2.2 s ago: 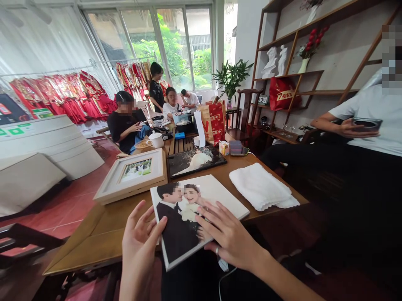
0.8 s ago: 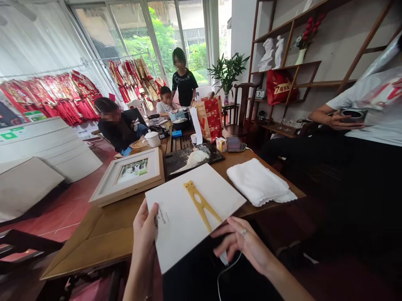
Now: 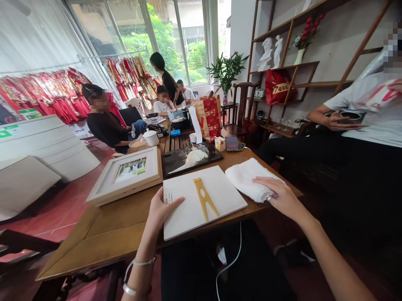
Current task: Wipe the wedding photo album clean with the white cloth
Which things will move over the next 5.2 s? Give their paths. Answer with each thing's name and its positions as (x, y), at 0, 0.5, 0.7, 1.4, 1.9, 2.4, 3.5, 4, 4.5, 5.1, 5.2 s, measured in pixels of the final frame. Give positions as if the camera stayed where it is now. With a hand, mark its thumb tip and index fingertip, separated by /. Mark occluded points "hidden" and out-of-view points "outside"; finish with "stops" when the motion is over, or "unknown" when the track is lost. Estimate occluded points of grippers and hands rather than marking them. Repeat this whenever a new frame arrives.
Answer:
folded white cloth: (253, 180) (242, 184) (242, 185) (242, 186) (243, 185) (234, 175) (222, 168) (234, 200) (220, 166) (227, 192) (221, 184)
left hand: (184, 198)/(176, 187) (186, 193)/(178, 192) (185, 192)/(175, 185) (184, 193)/(170, 181) (183, 193)/(179, 187) (185, 197)/(184, 187) stops
right hand: (268, 194)/(251, 182) (253, 204)/(236, 188) (252, 204)/(237, 190) (252, 205)/(237, 192) (251, 204)/(237, 192) (237, 190)/(223, 182) (218, 181)/(207, 167) (238, 224)/(213, 198) (215, 177)/(206, 165) (225, 213)/(207, 192) (218, 202)/(204, 183)

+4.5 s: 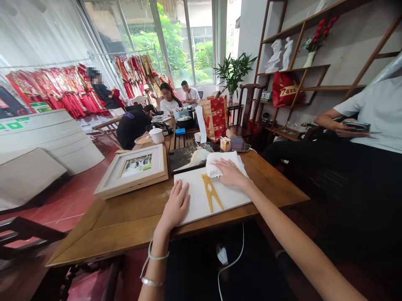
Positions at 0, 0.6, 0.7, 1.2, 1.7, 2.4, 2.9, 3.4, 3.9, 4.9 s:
folded white cloth: (225, 166) (232, 192) (227, 184) (216, 175) (222, 192) (217, 197) (210, 185) (199, 175) (212, 209) (216, 208)
right hand: (220, 177)/(211, 165) (229, 213)/(212, 191) (222, 201)/(209, 182) (209, 190)/(199, 177) (223, 212)/(203, 194) (214, 217)/(196, 199) (204, 203)/(192, 188) (194, 190)/(183, 181) (203, 234)/(189, 212) (211, 226)/(195, 212)

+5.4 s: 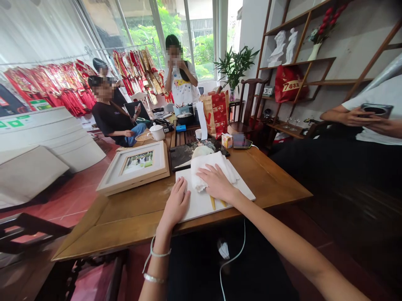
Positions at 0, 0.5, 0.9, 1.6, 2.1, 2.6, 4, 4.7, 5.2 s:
folded white cloth: (212, 171) (220, 194) (218, 168) (232, 194) (226, 171) (238, 187) (239, 166) (247, 180) (241, 172)
right hand: (207, 185)/(195, 175) (226, 216)/(202, 199) (213, 181)/(202, 169) (239, 217)/(214, 197) (222, 185)/(209, 172) (246, 206)/(221, 191) (237, 178)/(224, 167) (250, 196)/(230, 180) (240, 186)/(224, 173)

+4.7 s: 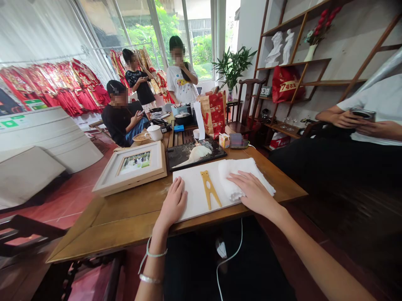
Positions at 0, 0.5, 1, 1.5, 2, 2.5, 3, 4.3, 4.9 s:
folded white cloth: (244, 180) (239, 171) (247, 187) (233, 167) (240, 188) (228, 169) (237, 184) stops
right hand: (247, 196)/(228, 179) (237, 186)/(222, 172) (253, 208)/(229, 189) (229, 179)/(218, 167) (245, 211)/(222, 192) (225, 182)/(213, 171) (237, 205)/(220, 187) stops

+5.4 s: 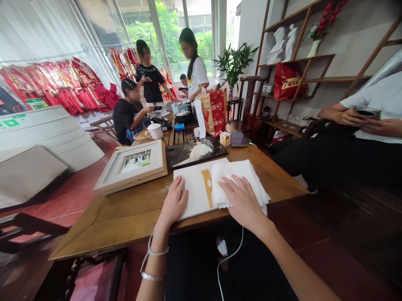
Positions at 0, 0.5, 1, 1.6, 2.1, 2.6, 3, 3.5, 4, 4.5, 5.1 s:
folded white cloth: (238, 184) (237, 182) (237, 182) (228, 167) (240, 188) (220, 167) (226, 196) (211, 170) (214, 201) (207, 182) (213, 195)
right hand: (236, 203)/(220, 185) (234, 201)/(219, 183) (235, 201)/(219, 183) (226, 180)/(213, 170) (246, 211)/(222, 192) (214, 180)/(205, 168) (232, 221)/(206, 201) (205, 187)/(194, 173) (212, 226)/(192, 204) (197, 200)/(190, 182) (204, 220)/(191, 197)

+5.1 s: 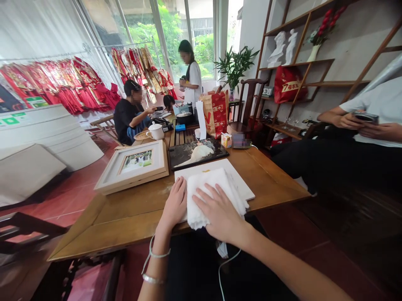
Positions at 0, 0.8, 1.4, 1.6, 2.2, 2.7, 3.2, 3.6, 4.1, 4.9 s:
folded white cloth: (215, 196) (213, 189) (208, 176) (208, 174) (216, 193) (212, 180) (220, 187) (219, 175) (226, 196) (223, 181)
right hand: (205, 222)/(193, 198) (210, 210)/(193, 194) (201, 193)/(191, 180) (202, 189)/(191, 177) (221, 215)/(197, 199) (214, 199)/(196, 186) (228, 205)/(202, 191) (218, 192)/(201, 178) (236, 221)/(207, 202) (223, 200)/(203, 182)

